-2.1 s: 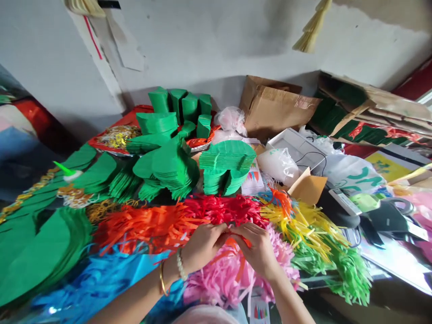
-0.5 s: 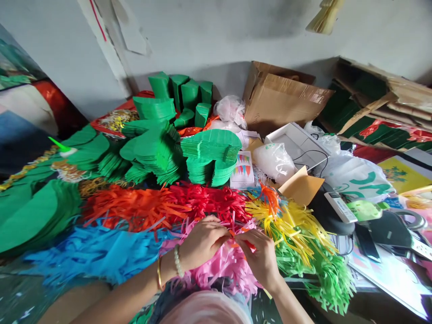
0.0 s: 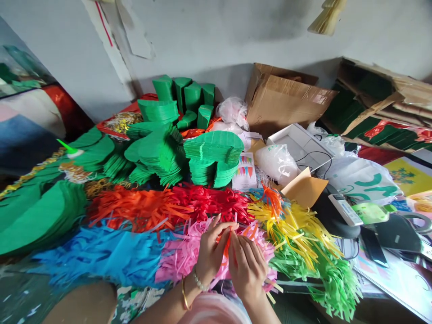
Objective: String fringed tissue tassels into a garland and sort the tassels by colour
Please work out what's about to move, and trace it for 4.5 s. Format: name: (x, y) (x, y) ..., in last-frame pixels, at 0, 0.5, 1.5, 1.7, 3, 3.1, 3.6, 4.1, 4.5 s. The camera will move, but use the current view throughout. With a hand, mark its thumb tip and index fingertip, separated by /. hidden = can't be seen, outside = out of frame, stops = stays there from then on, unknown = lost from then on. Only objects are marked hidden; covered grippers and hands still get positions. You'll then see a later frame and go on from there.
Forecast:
orange fringed tissue tassel: (231, 241) (229, 257) (188, 240) (196, 242) (212, 246) (213, 247) (216, 243) (272, 206) (280, 203)
left hand: (228, 230)/(236, 226) (229, 228)/(233, 217) (197, 204)/(199, 206) (199, 208)/(203, 212) (218, 221)/(222, 224) (220, 221)/(223, 225) (233, 214)/(233, 222) (229, 247)/(231, 249) (221, 261)/(225, 246)
right hand: (234, 246)/(230, 232) (239, 238)/(233, 230) (222, 216)/(216, 217) (216, 219)/(211, 220) (222, 219)/(222, 213) (226, 218)/(222, 218) (240, 215)/(235, 215) (279, 178)/(280, 179) (238, 223)/(232, 220)

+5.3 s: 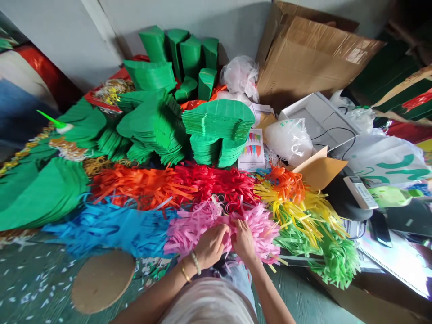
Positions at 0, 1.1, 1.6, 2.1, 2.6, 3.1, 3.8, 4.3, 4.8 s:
left hand: (216, 242)/(228, 232) (185, 247)/(191, 228) (227, 235)/(233, 222) (210, 233)/(219, 222) (225, 246)/(232, 241) (224, 236)/(229, 238) (220, 241)/(231, 234) (222, 235)/(230, 227) (218, 239)/(229, 228)
right hand: (238, 235)/(230, 222) (239, 234)/(235, 215) (241, 233)/(237, 214) (243, 230)/(239, 213) (234, 250)/(229, 242) (233, 248)/(230, 238) (237, 249)/(228, 237) (238, 253)/(228, 239) (226, 246)/(225, 238)

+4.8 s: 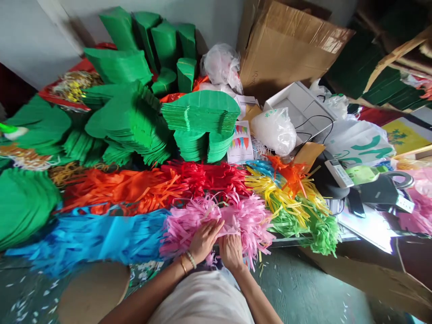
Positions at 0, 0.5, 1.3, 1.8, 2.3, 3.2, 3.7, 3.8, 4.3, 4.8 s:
pink fringed tissue tassel: (228, 223) (227, 225) (226, 225) (231, 225) (229, 226) (218, 226) (226, 223) (226, 224) (225, 223) (230, 220)
left hand: (214, 233)/(224, 221) (212, 236)/(222, 224) (212, 235)/(222, 224) (212, 237)/(224, 224) (215, 238)/(225, 226) (205, 218)/(203, 205) (218, 242)/(227, 220) (215, 237)/(223, 221) (214, 220)/(214, 219) (221, 226)/(228, 221)

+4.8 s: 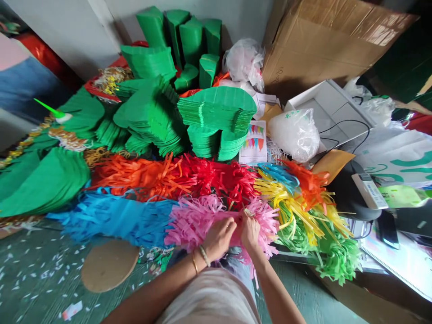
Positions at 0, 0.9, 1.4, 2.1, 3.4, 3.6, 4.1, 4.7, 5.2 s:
pink fringed tissue tassel: (234, 222) (228, 223) (226, 222) (229, 217) (228, 218) (226, 217) (225, 216) (229, 216) (230, 211)
left hand: (223, 227)/(231, 223) (217, 228)/(226, 219) (213, 214)/(213, 215) (222, 225)/(230, 217) (218, 213)/(223, 214) (224, 217)/(228, 214) (219, 211)/(223, 212) (217, 212)/(225, 212) (225, 208)/(231, 209)
right hand: (243, 220)/(240, 217) (238, 230)/(230, 222) (240, 214)/(240, 216) (232, 224)/(227, 221) (237, 216)/(232, 213) (230, 218)/(227, 219) (233, 212)/(232, 214) (241, 218)/(234, 214) (236, 213)/(231, 207)

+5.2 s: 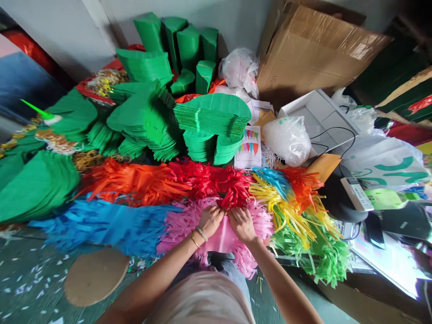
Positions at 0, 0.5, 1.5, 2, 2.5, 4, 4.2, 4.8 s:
pink fringed tissue tassel: (226, 216) (186, 192) (215, 228) (211, 227) (227, 243) (215, 231) (215, 231) (203, 220)
left hand: (221, 212)/(227, 213) (146, 177)/(151, 168) (220, 220)/(225, 219) (211, 196)/(216, 193) (233, 227)/(236, 229) (213, 229)/(215, 233) (213, 231)/(214, 236) (203, 214)/(207, 215)
right hand: (231, 218)/(227, 211) (241, 221)/(238, 205) (226, 222)/(224, 225) (213, 241)/(217, 246) (250, 248)/(247, 242) (239, 198)/(234, 191) unknown

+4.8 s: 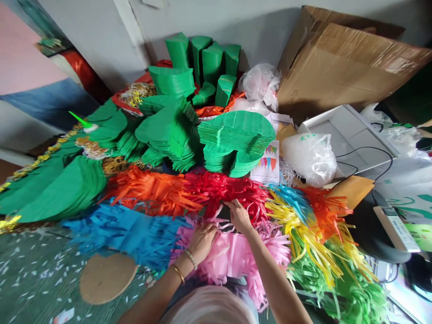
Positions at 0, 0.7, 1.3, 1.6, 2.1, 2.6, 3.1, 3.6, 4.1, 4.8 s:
pink fringed tissue tassel: (216, 238) (214, 243) (227, 251) (227, 256) (229, 257) (232, 259) (246, 257) (258, 250) (289, 183) (289, 183)
left hand: (217, 232)/(220, 233) (209, 230)/(213, 232) (223, 250)/(226, 252) (223, 255)/(227, 261) (225, 264)/(228, 265) (227, 266)/(231, 270) (259, 271)/(255, 271) (266, 245)/(261, 244) (237, 228)/(236, 232) (200, 240)/(203, 239)
right hand: (233, 213)/(224, 204) (230, 218)/(228, 217) (233, 252)/(229, 251) (235, 261)/(230, 262) (237, 268)/(235, 263) (239, 271)/(237, 264) (263, 276)/(253, 273) (286, 243)/(281, 245) (318, 210)/(315, 216) (236, 273)/(228, 262)

